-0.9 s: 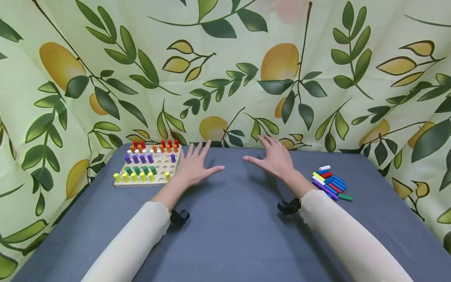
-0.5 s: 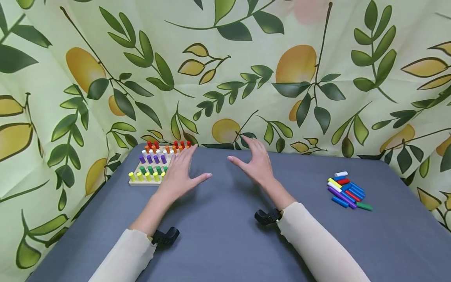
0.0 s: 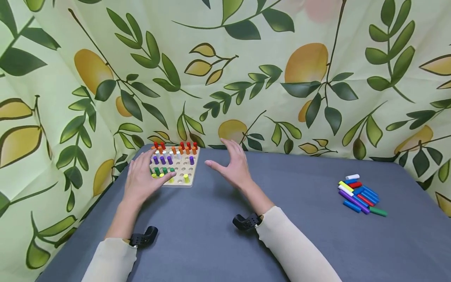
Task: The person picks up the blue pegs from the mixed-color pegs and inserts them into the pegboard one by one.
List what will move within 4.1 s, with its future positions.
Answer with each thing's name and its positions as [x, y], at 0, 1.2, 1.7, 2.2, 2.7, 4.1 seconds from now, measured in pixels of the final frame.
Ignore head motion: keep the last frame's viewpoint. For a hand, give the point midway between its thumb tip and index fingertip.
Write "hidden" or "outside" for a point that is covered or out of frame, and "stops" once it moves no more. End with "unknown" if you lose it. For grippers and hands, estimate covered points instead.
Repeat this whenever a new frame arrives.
wooden pegboard with colored pegs: [171, 166] [170, 166] [175, 166] [188, 169] [207, 171] [270, 175]
left hand: [163, 162] [151, 178] [155, 180] [169, 181] [188, 184] [250, 188]
right hand: [213, 149] [187, 178] [191, 179] [204, 181] [225, 184] [293, 190]

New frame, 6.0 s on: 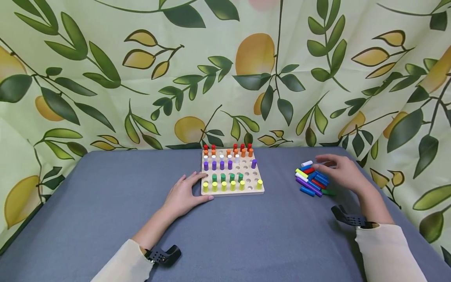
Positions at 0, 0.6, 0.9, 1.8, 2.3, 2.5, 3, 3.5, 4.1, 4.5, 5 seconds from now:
blue peg: [322, 175] [322, 175] [321, 175] [320, 168] [320, 174] [317, 173] [315, 173] [318, 173] [318, 171] [318, 170] [320, 166]
right hand: [318, 163] [327, 174] [327, 175] [328, 171] [324, 171] [323, 171] [320, 172] [324, 168] stops

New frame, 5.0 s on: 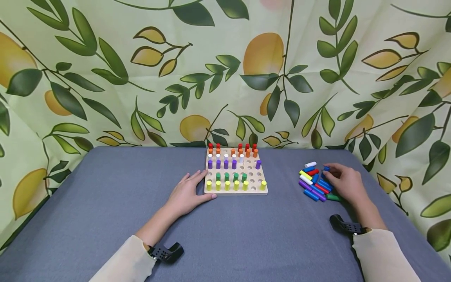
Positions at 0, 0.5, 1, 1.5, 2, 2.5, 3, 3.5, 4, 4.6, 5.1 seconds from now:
blue peg: [326, 169] [321, 165] [292, 162] [269, 163] [264, 172] [263, 171] stops
right hand: [328, 170] [324, 162] [295, 159] [272, 161] [268, 169] [266, 168] [265, 168] [266, 167] [263, 171] [265, 170] [289, 163]

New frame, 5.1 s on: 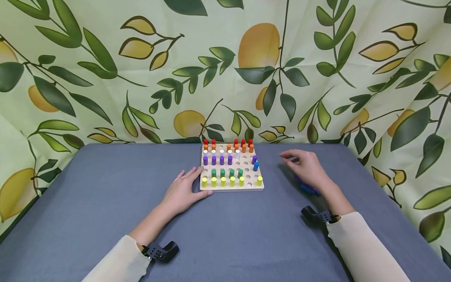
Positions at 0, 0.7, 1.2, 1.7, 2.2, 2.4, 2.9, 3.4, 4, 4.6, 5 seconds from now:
blue peg: [305, 164] [305, 164] [303, 164] [306, 166] [311, 165] [313, 164] [315, 161] [315, 158] [299, 148] [263, 148] [250, 159]
right hand: [285, 158] [309, 156] [307, 163] [309, 163] [317, 164] [318, 164] [318, 160] [317, 158] [302, 146] [265, 145] [252, 157]

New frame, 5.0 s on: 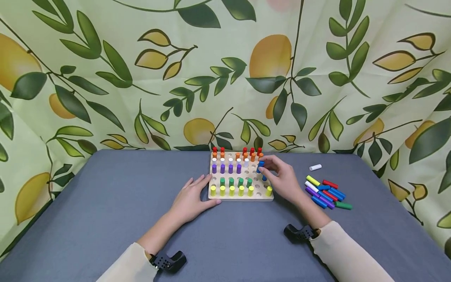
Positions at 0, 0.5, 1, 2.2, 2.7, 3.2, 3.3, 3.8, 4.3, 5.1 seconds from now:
blue peg: [260, 167] [258, 173] stops
right hand: [262, 165] [261, 172] [258, 173] [259, 175] [259, 175] [269, 173] [274, 172] [311, 180] [342, 188] [342, 194]

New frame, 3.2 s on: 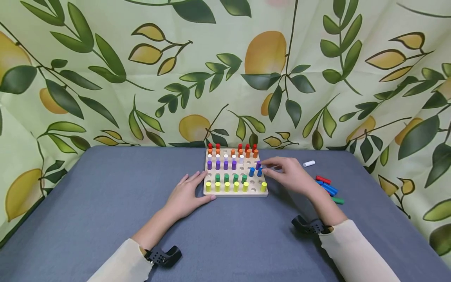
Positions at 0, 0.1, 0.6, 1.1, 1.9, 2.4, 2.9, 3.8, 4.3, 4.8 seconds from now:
right hand: [264, 169] [269, 169] [304, 176] [334, 184] [335, 190] [332, 191] [333, 191] [334, 190] [339, 187] [341, 184]

